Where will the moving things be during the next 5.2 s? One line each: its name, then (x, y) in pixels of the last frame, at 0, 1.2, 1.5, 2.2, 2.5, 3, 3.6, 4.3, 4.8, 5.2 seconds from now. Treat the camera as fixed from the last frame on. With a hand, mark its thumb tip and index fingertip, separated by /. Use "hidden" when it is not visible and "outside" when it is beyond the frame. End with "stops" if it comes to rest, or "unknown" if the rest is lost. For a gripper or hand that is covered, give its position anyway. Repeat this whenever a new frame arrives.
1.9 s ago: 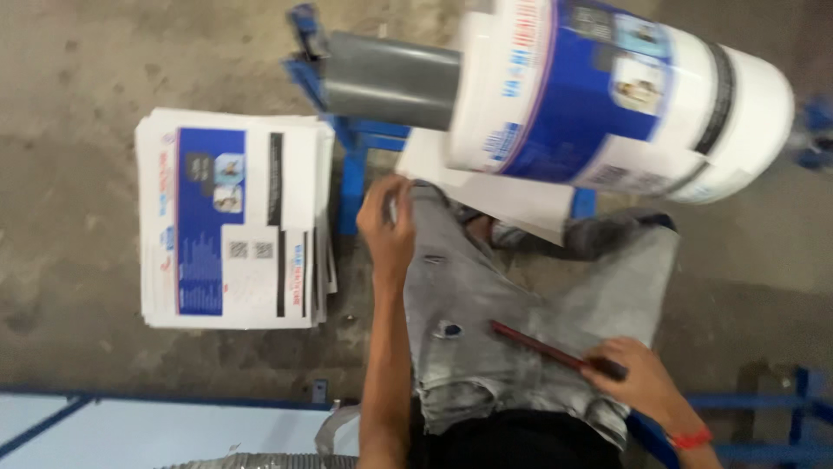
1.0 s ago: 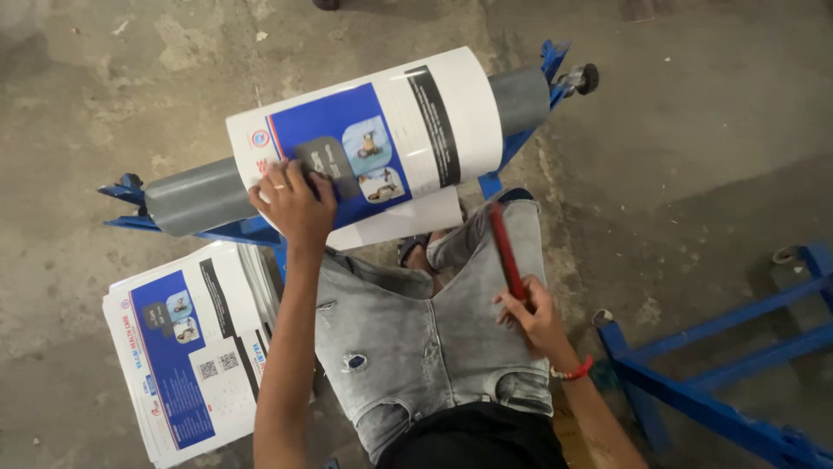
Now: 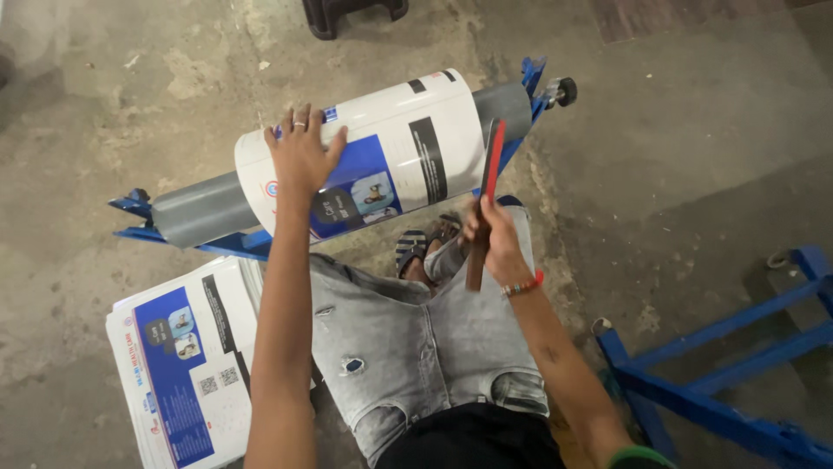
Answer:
long red knife with wooden handle: (485, 205) (480, 150) (429, 221) (469, 163) (410, 216) (410, 225) (487, 159) (484, 156) (426, 207) (478, 156)
roll of laminated printed sheets on grey roller: (361, 156) (355, 153) (357, 148) (360, 158) (369, 142) (369, 142) (365, 154) (362, 163) (366, 150) (361, 157)
left hand: (343, 131)/(318, 111) (340, 160)/(322, 124) (353, 181)/(332, 148) (329, 144)/(319, 116) (368, 171)/(335, 128) (367, 187)/(344, 140) (341, 142)/(325, 107) (332, 142)/(324, 123) (324, 151)/(317, 115) (331, 159)/(325, 125)
right hand: (488, 197)/(470, 206) (482, 143)/(473, 155) (429, 193)/(425, 211) (461, 152)/(454, 167) (407, 191)/(407, 209) (407, 206)/(404, 224) (487, 144)/(478, 159) (485, 143)/(478, 157) (422, 192)/(424, 208) (474, 144)/(468, 158)

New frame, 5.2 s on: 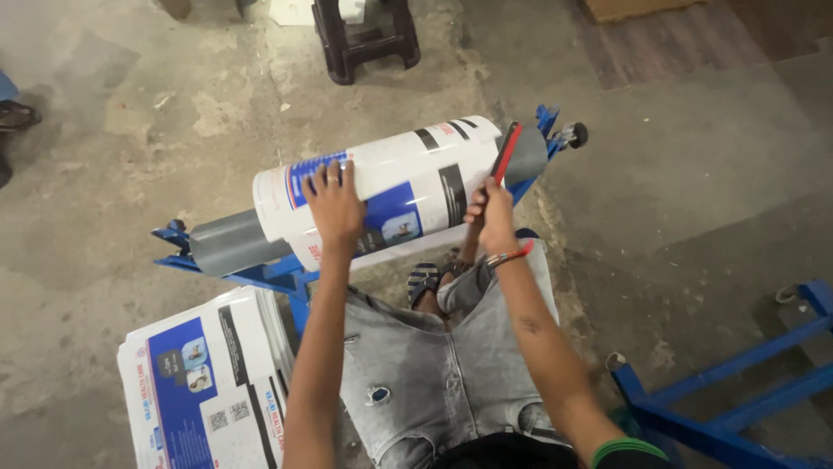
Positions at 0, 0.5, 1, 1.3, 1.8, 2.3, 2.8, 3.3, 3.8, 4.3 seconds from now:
long red knife with wooden handle: (491, 189) (494, 195) (444, 250) (492, 194) (427, 261) (417, 264) (421, 276) (473, 247) (479, 229) (486, 213)
roll of laminated printed sheets on grey roller: (380, 190) (387, 189) (382, 188) (380, 195) (398, 196) (396, 200) (398, 209) (397, 210) (395, 201) (386, 199)
left hand: (351, 192)/(347, 160) (368, 175)/(355, 148) (356, 201)/(350, 165) (360, 189)/(346, 157) (360, 213)/(355, 183) (362, 227)/(352, 192) (357, 228)/(350, 193) (356, 190)/(347, 170) (368, 213)/(363, 182) (357, 169)/(347, 155)
right hand: (487, 178)/(481, 191) (493, 183)/(487, 198) (441, 218)/(440, 236) (493, 181)/(487, 194) (422, 238)/(420, 253) (407, 251)/(406, 265) (416, 248)/(416, 260) (469, 239)/(468, 256) (480, 205)/(475, 221) (482, 200)/(479, 215)

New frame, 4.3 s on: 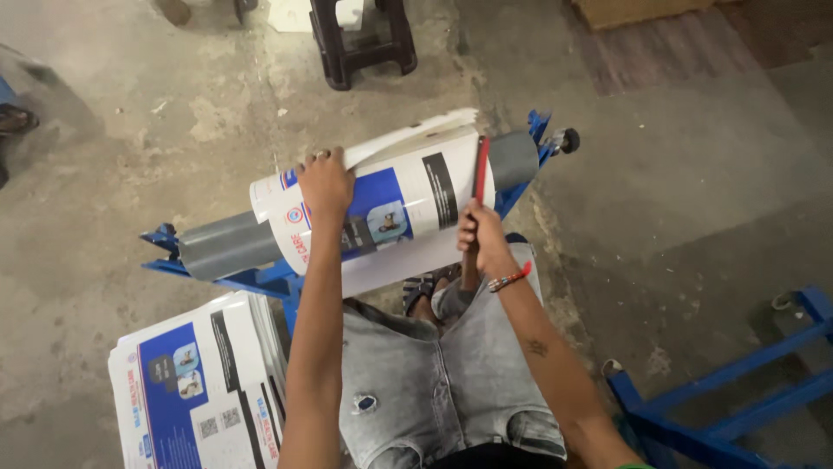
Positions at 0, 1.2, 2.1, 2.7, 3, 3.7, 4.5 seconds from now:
long red knife with wooden handle: (475, 211) (469, 227) (494, 195) (469, 229) (388, 282) (425, 276) (434, 249)
left hand: (349, 170)/(338, 156) (360, 224)/(352, 183) (354, 184)/(343, 164) (357, 223)/(357, 195) (359, 225)/(360, 192) (354, 231)/(357, 197) (356, 202)/(355, 172)
right hand: (472, 198)/(469, 213) (477, 219)/(462, 232) (494, 183)/(487, 197) (482, 211)/(468, 224) (393, 255)/(389, 271) (420, 255)/(421, 280) (431, 223)/(430, 240)

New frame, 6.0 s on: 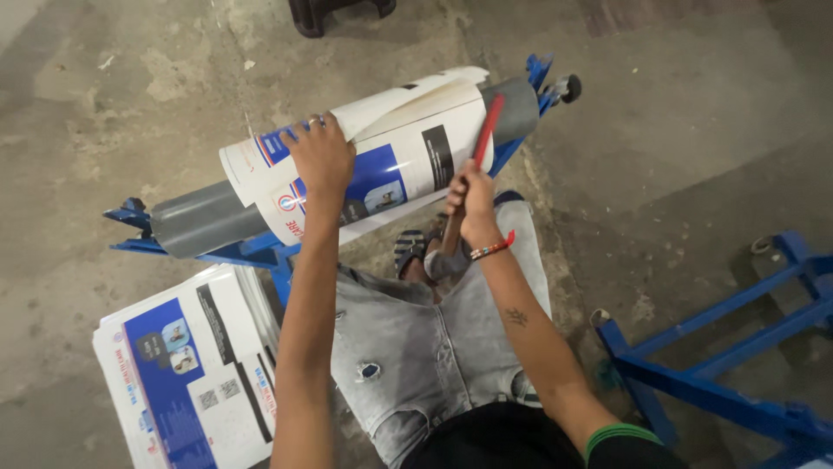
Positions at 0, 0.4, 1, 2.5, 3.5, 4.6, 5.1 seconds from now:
long red knife with wooden handle: (471, 172) (414, 214) (484, 160) (454, 294) (495, 368) stops
roll of laminated printed sheets on grey roller: (364, 156) (370, 150) (364, 168) (358, 214) hidden (402, 269) (402, 269)
bunch of cut blue and white printed sheets: hidden hidden hidden (354, 168) (359, 202) (402, 234) (354, 277)
left hand: (348, 144)/(324, 115) (353, 157)/(342, 124) (341, 152)/(326, 119) (324, 215)/(328, 174) (344, 257)/(346, 226) (239, 372)/(278, 299) (246, 370)/(256, 357)
right hand: (468, 162)/(463, 178) (409, 181)/(409, 200) (486, 141)/(476, 156) (447, 285)/(455, 303) (460, 152)/(457, 148) (516, 284)/(508, 287) (418, 413)/(413, 401)

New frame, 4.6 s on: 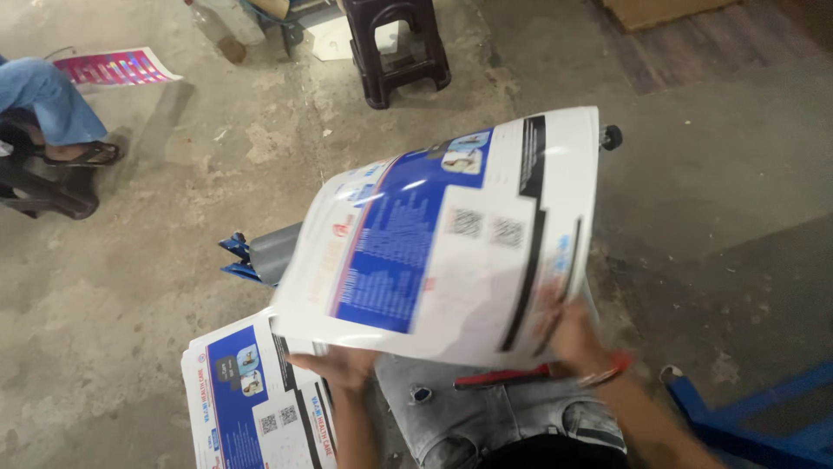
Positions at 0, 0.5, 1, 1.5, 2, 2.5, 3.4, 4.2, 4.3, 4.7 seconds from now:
bunch of cut blue and white printed sheets: (442, 241) (399, 298) (402, 311) (400, 301) (459, 287) (445, 293) (452, 251) (448, 192) (438, 201) (483, 207)
left hand: (303, 354)/(336, 295) (302, 378)/(310, 370) (299, 348)/(324, 335) (254, 343)/(274, 323) (314, 274)/(333, 253) (334, 302)/(331, 283) (445, 285)/(455, 268) (441, 301)/(419, 296) (405, 285)/(394, 271) (453, 150)/(399, 139)
right hand: (552, 291)/(545, 295) (460, 416)/(456, 406) (443, 246)/(453, 233) (486, 245)/(476, 224) (588, 236)/(568, 192) (574, 233)/(569, 216) (476, 327)/(420, 309) (459, 78)/(440, 57) (497, 105)/(482, 77) (564, 228)/(562, 221)

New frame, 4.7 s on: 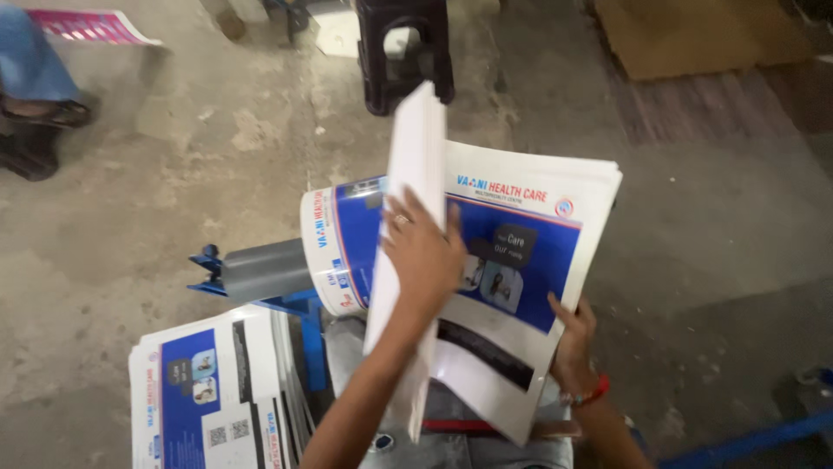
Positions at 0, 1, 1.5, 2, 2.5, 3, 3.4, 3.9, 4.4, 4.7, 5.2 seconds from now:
long red knife with wooden handle: (484, 427) (484, 427) (484, 427) (484, 427) (484, 427) (484, 427) (484, 427) (497, 411) (474, 422) (481, 418) (491, 378)
roll of laminated printed sheets on grey roller: (364, 241) (364, 241) (364, 241) (364, 241) (364, 241) (364, 241) (364, 241) (364, 241) (364, 241) (389, 232) (428, 230)
bunch of cut blue and white printed sheets: (475, 267) (455, 329) (462, 348) (462, 291) (445, 279) (185, 349) (187, 411) (199, 390) (194, 420) stops
left hand: (454, 209)/(399, 188) (192, 298)/(218, 310) (274, 289)/(261, 264) (300, 319)/(269, 310) (320, 361)/(300, 341) outside outside outside (292, 249)/(287, 245) (362, 202)/(349, 194) (380, 283)/(370, 272)
right hand: (552, 298)/(551, 288) (729, 234)/(688, 248) (685, 276)/(665, 237) (623, 308)/(638, 290) (555, 340)/(559, 325) (308, 340)/(309, 303) (201, 400)/(194, 374) (508, 432)/(513, 417) (501, 439)/(494, 413) (507, 435)/(500, 412) (510, 404)/(503, 395)

